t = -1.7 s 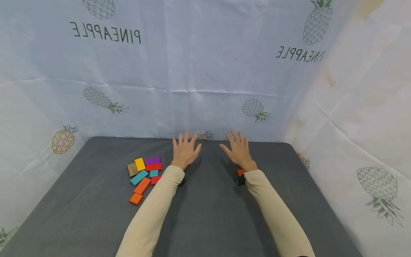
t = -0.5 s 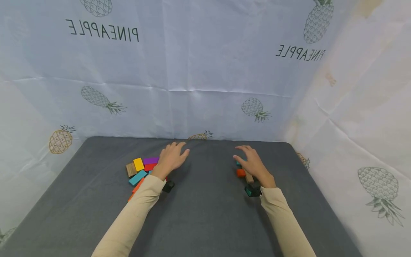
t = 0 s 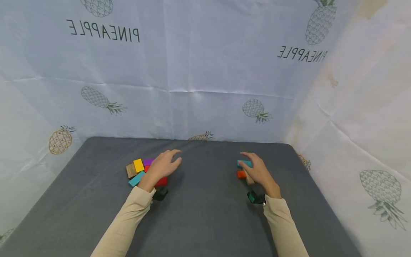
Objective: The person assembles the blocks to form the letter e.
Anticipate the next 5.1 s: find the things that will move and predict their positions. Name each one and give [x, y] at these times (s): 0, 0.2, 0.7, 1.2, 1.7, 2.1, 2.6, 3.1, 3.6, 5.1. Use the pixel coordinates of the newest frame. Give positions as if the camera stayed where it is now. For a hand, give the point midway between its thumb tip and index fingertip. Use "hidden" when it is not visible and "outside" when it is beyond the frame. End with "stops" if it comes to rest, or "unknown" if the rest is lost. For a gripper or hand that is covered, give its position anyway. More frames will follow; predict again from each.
red rectangular block: [161, 182] [161, 182] [161, 182] [162, 180] [164, 180] [171, 180] [176, 179] [177, 178] [181, 175] [196, 168]
light wooden block: [249, 178] [249, 178] [249, 178] [249, 174] [249, 174] [250, 175] [250, 174] [250, 177] [249, 174] [217, 169]
left hand: [180, 157] [175, 159] [170, 176] [164, 185] [164, 183] [173, 182] [178, 182] [177, 181] [181, 177] [197, 170]
right hand: [241, 159] [241, 160] [244, 166] [248, 177] [250, 179] [251, 177] [249, 176] [248, 179] [248, 175] [217, 172]

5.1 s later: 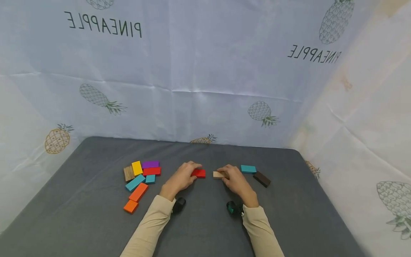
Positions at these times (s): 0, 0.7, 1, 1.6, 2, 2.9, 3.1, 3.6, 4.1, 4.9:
teal rectangular block: [249, 169] [249, 169] [249, 169] [249, 169] [249, 169] [249, 169] [246, 168] [245, 169] [242, 170] [234, 168]
left hand: [199, 174] [200, 175] [201, 175] [200, 175] [203, 174] [211, 181] stops
right hand: [220, 177] [219, 177] [218, 177] [218, 177] [219, 176] [239, 169] [242, 169] [244, 170] [243, 171] [236, 171]

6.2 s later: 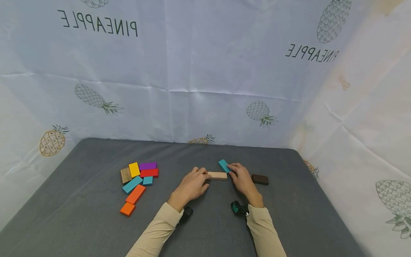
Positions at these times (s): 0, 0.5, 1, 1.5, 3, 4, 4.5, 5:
dark brown block: [260, 179] [260, 179] [260, 179] hidden [260, 177] [255, 173] [250, 170] [243, 168]
right hand: [228, 170] [227, 170] [231, 170] [245, 171] [258, 181] [255, 175] [251, 172] [243, 169]

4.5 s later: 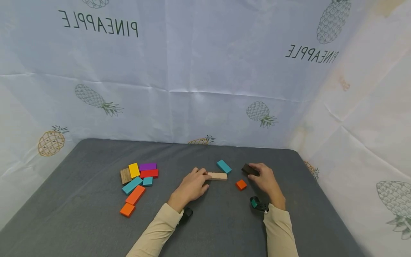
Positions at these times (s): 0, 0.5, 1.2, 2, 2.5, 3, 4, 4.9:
dark brown block: [250, 171] [244, 168] [229, 160] [217, 156] [212, 155] [209, 157] stops
right hand: [251, 172] [243, 169] [228, 161] [215, 157] [210, 157] [207, 158] [212, 160] [214, 158]

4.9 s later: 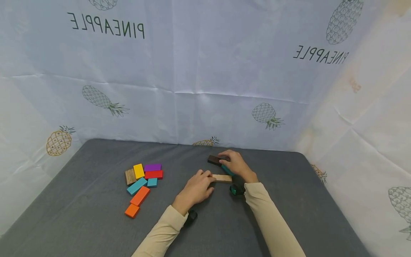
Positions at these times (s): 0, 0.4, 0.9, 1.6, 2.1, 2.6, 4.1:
left hand: [215, 187] [215, 187] [215, 187] [215, 187] [212, 181] [203, 176] [160, 178]
right hand: [219, 160] [222, 160] [224, 167] [226, 174] [226, 175] unknown

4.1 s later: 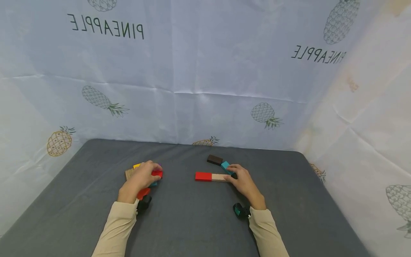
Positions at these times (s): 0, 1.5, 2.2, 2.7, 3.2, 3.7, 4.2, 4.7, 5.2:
red rectangular block: [155, 174] [166, 174] [178, 166] [186, 162] [191, 159] [194, 158] [196, 158] [199, 158] [201, 158]
left hand: [159, 178] [168, 177] [179, 168] [187, 163] [192, 160] [195, 160] [195, 159] [198, 159] [199, 160]

